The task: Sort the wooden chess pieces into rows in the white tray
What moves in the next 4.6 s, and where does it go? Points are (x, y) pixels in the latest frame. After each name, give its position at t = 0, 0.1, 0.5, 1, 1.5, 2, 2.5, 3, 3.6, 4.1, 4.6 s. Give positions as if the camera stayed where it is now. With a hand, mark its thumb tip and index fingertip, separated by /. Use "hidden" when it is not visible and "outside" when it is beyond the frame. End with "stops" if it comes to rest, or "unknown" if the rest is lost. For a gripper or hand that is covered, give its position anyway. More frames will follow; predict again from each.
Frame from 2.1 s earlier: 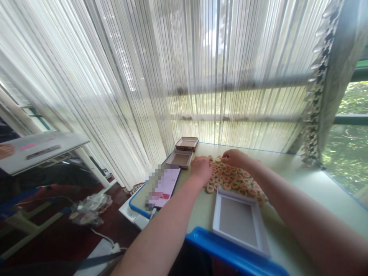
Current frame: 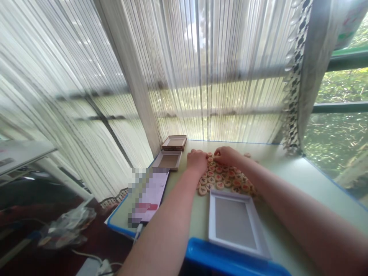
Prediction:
left hand: (208, 157)/(208, 159) (208, 157)/(208, 159) (210, 158)/(213, 158) (211, 161)/(215, 159) (212, 160)/(215, 157) (213, 151)/(214, 151) (215, 151)/(215, 152) (217, 153)/(221, 150) (215, 152)/(218, 151) (215, 151)/(218, 152) (220, 158)/(223, 158)
right hand: (214, 157)/(215, 156) (214, 156)/(215, 157) (213, 154)/(216, 158) (215, 153)/(215, 154) (219, 153)/(221, 153) (215, 150)/(218, 155) (218, 149)/(218, 151) (221, 150)/(222, 151) (218, 150)/(219, 152) (223, 150)/(219, 150) (236, 158)/(231, 157)

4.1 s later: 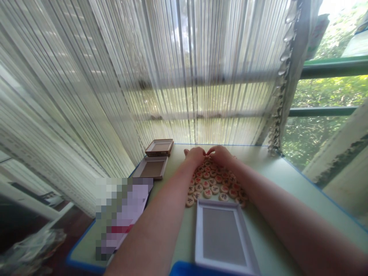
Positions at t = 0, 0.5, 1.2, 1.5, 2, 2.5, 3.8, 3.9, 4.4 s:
left hand: (203, 157)/(205, 157) (208, 164)/(211, 164) (205, 169)/(209, 171) (206, 169)/(211, 168) (205, 169)/(210, 167) (211, 162)/(213, 163) (224, 160)/(222, 161) (222, 158)/(221, 159) (215, 157)/(217, 157)
right hand: (211, 155)/(206, 155) (223, 164)/(219, 163) (212, 167)/(213, 166) (211, 165)/(214, 168) (212, 165)/(213, 163) (221, 161)/(218, 159) (224, 163)/(227, 164) (225, 163)/(227, 164) (219, 158)/(219, 157)

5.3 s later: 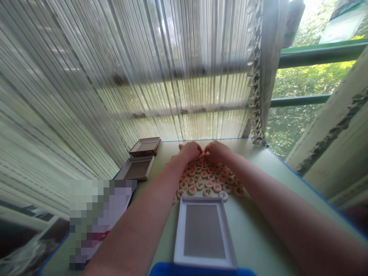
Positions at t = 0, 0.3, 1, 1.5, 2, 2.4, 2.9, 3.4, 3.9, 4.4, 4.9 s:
left hand: (197, 153)/(201, 154) (195, 153)/(201, 152) (202, 151)/(203, 152) (201, 152)/(201, 152) (201, 152)/(201, 152) (198, 153)/(198, 153) (198, 154)/(201, 152) (200, 154)/(202, 154) (200, 154)/(202, 154) (206, 154)/(202, 154) (204, 152)/(205, 152)
right hand: (204, 154)/(205, 154) (203, 154)/(205, 154) (204, 155)/(204, 155) (200, 153)/(203, 155) (204, 151)/(205, 152) (204, 152)/(206, 151) (207, 152)/(205, 153) (207, 154)/(204, 154) (204, 154)/(204, 156) (211, 149)/(210, 148) (210, 150)/(210, 150)

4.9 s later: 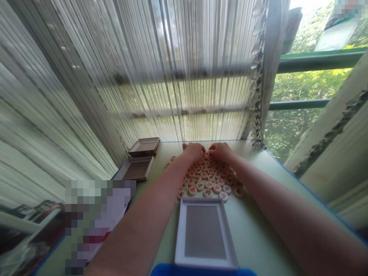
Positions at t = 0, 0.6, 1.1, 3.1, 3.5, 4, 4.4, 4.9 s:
right hand: (210, 151)/(209, 151) (205, 150)/(204, 149) (224, 149)/(220, 148) (177, 162)/(174, 156) (172, 159)/(170, 158) (176, 166)/(175, 165) (173, 168)/(172, 167) (178, 167)/(172, 166)

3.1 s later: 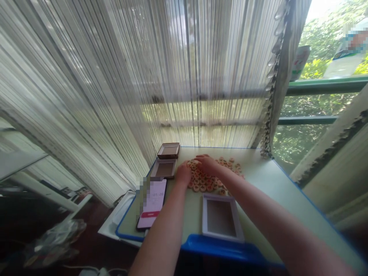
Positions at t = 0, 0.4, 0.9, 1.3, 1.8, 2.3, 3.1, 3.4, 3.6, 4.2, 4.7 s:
right hand: (197, 164)/(193, 159) (192, 161)/(190, 160) (196, 167)/(194, 166) (194, 169)/(193, 167) (197, 168)/(192, 166) (199, 166)/(193, 168) (236, 193)/(230, 189) (230, 179)/(226, 177) (227, 178)/(224, 174) (217, 186)/(215, 183) (226, 179)/(223, 176)

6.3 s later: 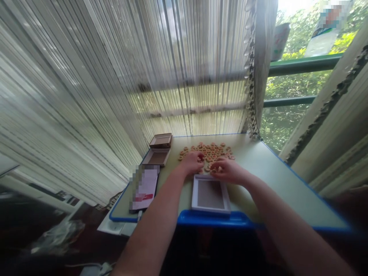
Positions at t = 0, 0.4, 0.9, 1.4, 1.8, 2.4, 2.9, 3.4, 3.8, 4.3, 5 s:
white shallow tray: (210, 194) (214, 186) (218, 184) (218, 190) (217, 189) (217, 189) (217, 190) (215, 184) stops
round wooden chess piece: hidden hidden hidden hidden hidden hidden hidden (200, 147) (200, 159) (204, 162) (200, 169)
left hand: (202, 163)/(204, 158) (200, 162)/(203, 155) (201, 166)/(201, 161) (204, 163)/(202, 163) (198, 157)/(200, 157) (201, 150)/(199, 150) (199, 151)/(197, 149) (202, 148)/(201, 146) (203, 162)/(202, 161) (204, 163)/(204, 162) (201, 169)/(200, 170)
right hand: (214, 172)/(211, 171) (215, 169)/(211, 170) (219, 167)/(215, 168) (217, 171)/(212, 173) (222, 157)/(219, 158) (216, 159)/(214, 159) (212, 172)/(210, 172) (212, 167)/(209, 168) (208, 165)/(205, 158) (207, 166)/(205, 162) (204, 177)/(201, 174)

